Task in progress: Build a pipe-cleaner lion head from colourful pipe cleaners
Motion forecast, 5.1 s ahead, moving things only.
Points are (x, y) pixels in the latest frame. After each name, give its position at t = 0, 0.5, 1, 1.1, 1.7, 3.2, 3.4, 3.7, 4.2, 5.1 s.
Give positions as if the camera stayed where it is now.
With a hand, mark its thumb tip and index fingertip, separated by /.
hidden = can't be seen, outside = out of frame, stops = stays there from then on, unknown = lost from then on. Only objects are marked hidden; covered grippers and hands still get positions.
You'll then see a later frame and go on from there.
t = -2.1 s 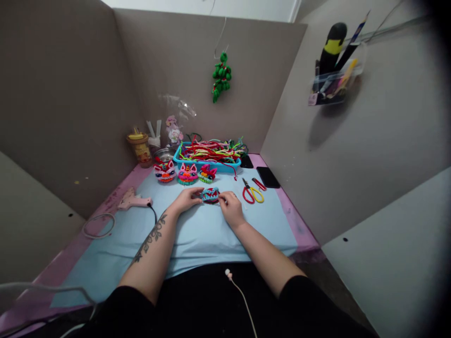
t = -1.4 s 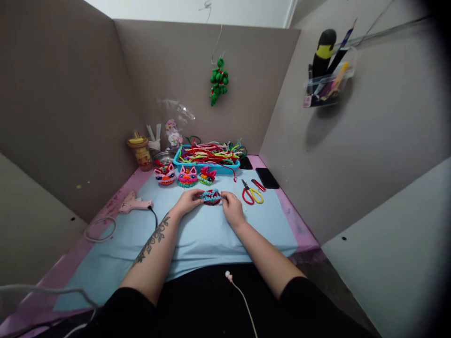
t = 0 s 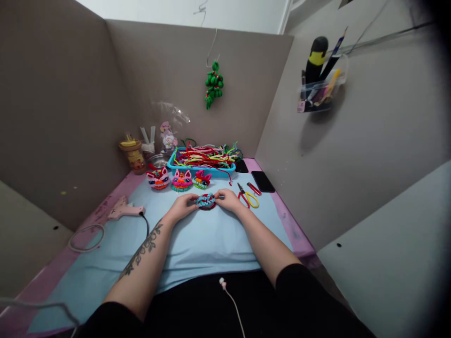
light blue braided pipe-cleaner strip: (206, 204) (204, 205) (203, 204) (203, 203) (203, 203) (205, 212) (205, 217) (199, 217) (221, 194) (213, 193)
left hand: (198, 206)/(200, 199) (195, 205)/(197, 196) (195, 205)/(196, 196) (195, 205)/(196, 196) (195, 206)/(196, 197) (195, 206)/(197, 197) (192, 207)/(198, 193) (195, 203)/(198, 194) (194, 196)/(191, 188) (203, 205)/(196, 185)
right hand: (217, 200)/(215, 199) (214, 204)/(212, 199) (213, 204)/(212, 203) (214, 204)/(212, 203) (214, 203)/(212, 200) (219, 203)/(214, 195) (218, 199)/(214, 192) (202, 221)/(206, 215) (222, 195)/(224, 196) (209, 200)/(212, 192)

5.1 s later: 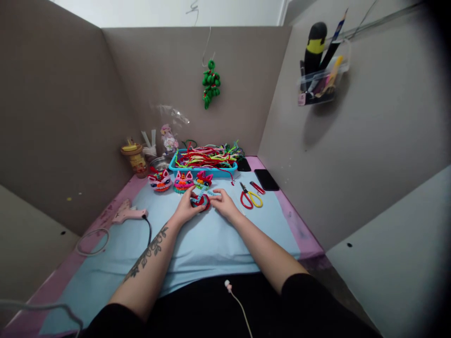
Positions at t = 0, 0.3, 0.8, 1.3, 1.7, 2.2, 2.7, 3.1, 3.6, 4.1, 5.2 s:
red and teal pipe-cleaner lion head base: (201, 202) (200, 199) (210, 195) (209, 197) (205, 197) (205, 197) (205, 196) (205, 195) (203, 199) stops
left hand: (205, 206)/(197, 186) (205, 206)/(196, 186) (188, 193)/(193, 189) (201, 199)/(201, 197) (203, 197)/(202, 197) (205, 199)/(203, 198) (204, 200)/(202, 199) (203, 198)/(199, 198) (205, 200)/(204, 198) (205, 202)/(206, 200) (204, 203)/(206, 204)
right hand: (211, 201)/(213, 193) (207, 200)/(212, 191) (217, 193)/(219, 189) (216, 195)/(217, 191) (211, 200)/(208, 197) (210, 200)/(207, 198) (209, 200)/(203, 197) (210, 199)/(205, 198) (211, 199)/(205, 197) (210, 200)/(205, 200) (211, 199)/(211, 197)

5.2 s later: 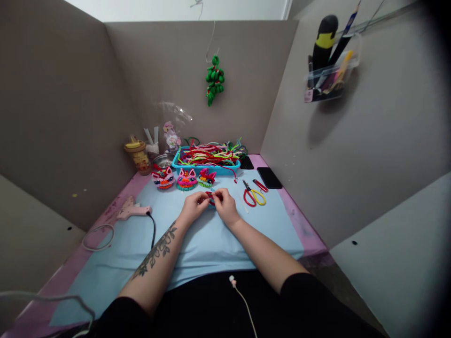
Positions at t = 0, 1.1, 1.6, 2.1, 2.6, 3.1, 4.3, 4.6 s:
left hand: (208, 200)/(209, 201) (206, 196)/(206, 196) (207, 196)/(205, 195) (208, 197)/(205, 196) (209, 198)/(205, 196) (208, 197)/(205, 196) (202, 196)/(200, 187) (203, 198)/(200, 191)
right hand: (215, 196)/(215, 194) (212, 199)/(208, 196) (211, 199)/(208, 198) (211, 201)/(208, 199) (210, 201)/(206, 200) (210, 200)/(205, 201) (219, 189)/(220, 190) (225, 192)/(222, 186)

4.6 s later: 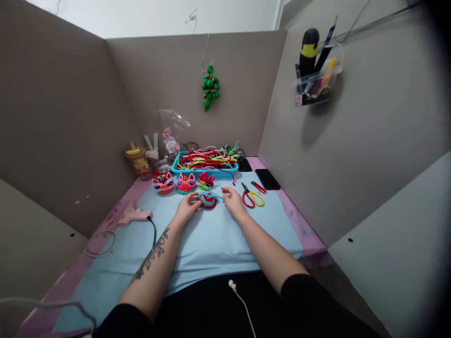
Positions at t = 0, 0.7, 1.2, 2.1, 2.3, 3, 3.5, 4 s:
light blue braided pipe-cleaner strip: (218, 196) (209, 197) (209, 196) (216, 196) (214, 195) (207, 200) (207, 197) (210, 195)
left hand: (202, 201)/(199, 195) (210, 211)/(205, 192) (211, 211)/(206, 192) (205, 209)/(201, 194) (209, 209)/(206, 194) (199, 197)/(199, 196) stops
right hand: (224, 195)/(221, 189) (220, 200)/(213, 193) (220, 202)/(214, 193) (225, 197)/(221, 191) (223, 199)/(220, 194) (217, 202)/(211, 199) (213, 204)/(215, 190) (222, 195)/(221, 196)

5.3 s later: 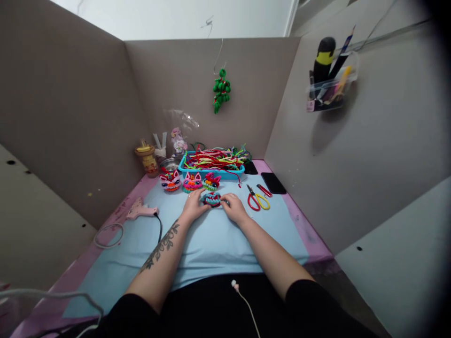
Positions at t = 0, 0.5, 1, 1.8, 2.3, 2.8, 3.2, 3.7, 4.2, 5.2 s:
left hand: (209, 206)/(207, 191) (206, 206)/(204, 192) (203, 202)/(205, 194) (203, 202)/(206, 195) (205, 203)/(207, 194) (205, 203)/(208, 193) (204, 202)/(208, 192) (206, 198)/(207, 188) (204, 195)/(200, 184) (201, 198)/(199, 183)
right hand: (222, 202)/(219, 201) (215, 205)/(215, 206) (214, 205)/(213, 205) (218, 200)/(220, 200) (221, 199)/(219, 199) (221, 199)/(219, 200) (220, 199)/(218, 198) (220, 197)/(219, 197) (222, 194)/(221, 193) (223, 191)/(222, 191)

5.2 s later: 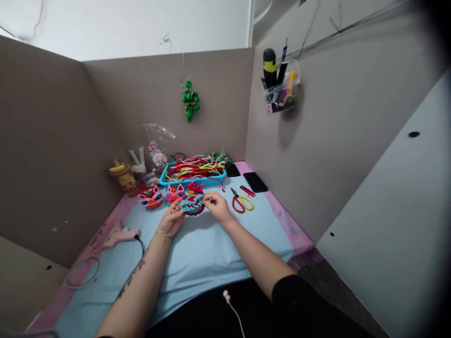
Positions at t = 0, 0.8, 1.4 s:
red and teal pipe-cleaner lion head base: (193, 206) (194, 208) (192, 215)
left hand: (183, 212)/(180, 196) (186, 211)/(184, 202) (193, 216)/(192, 206)
right hand: (205, 201)/(204, 201) (204, 206)/(204, 205) (204, 212)/(204, 212)

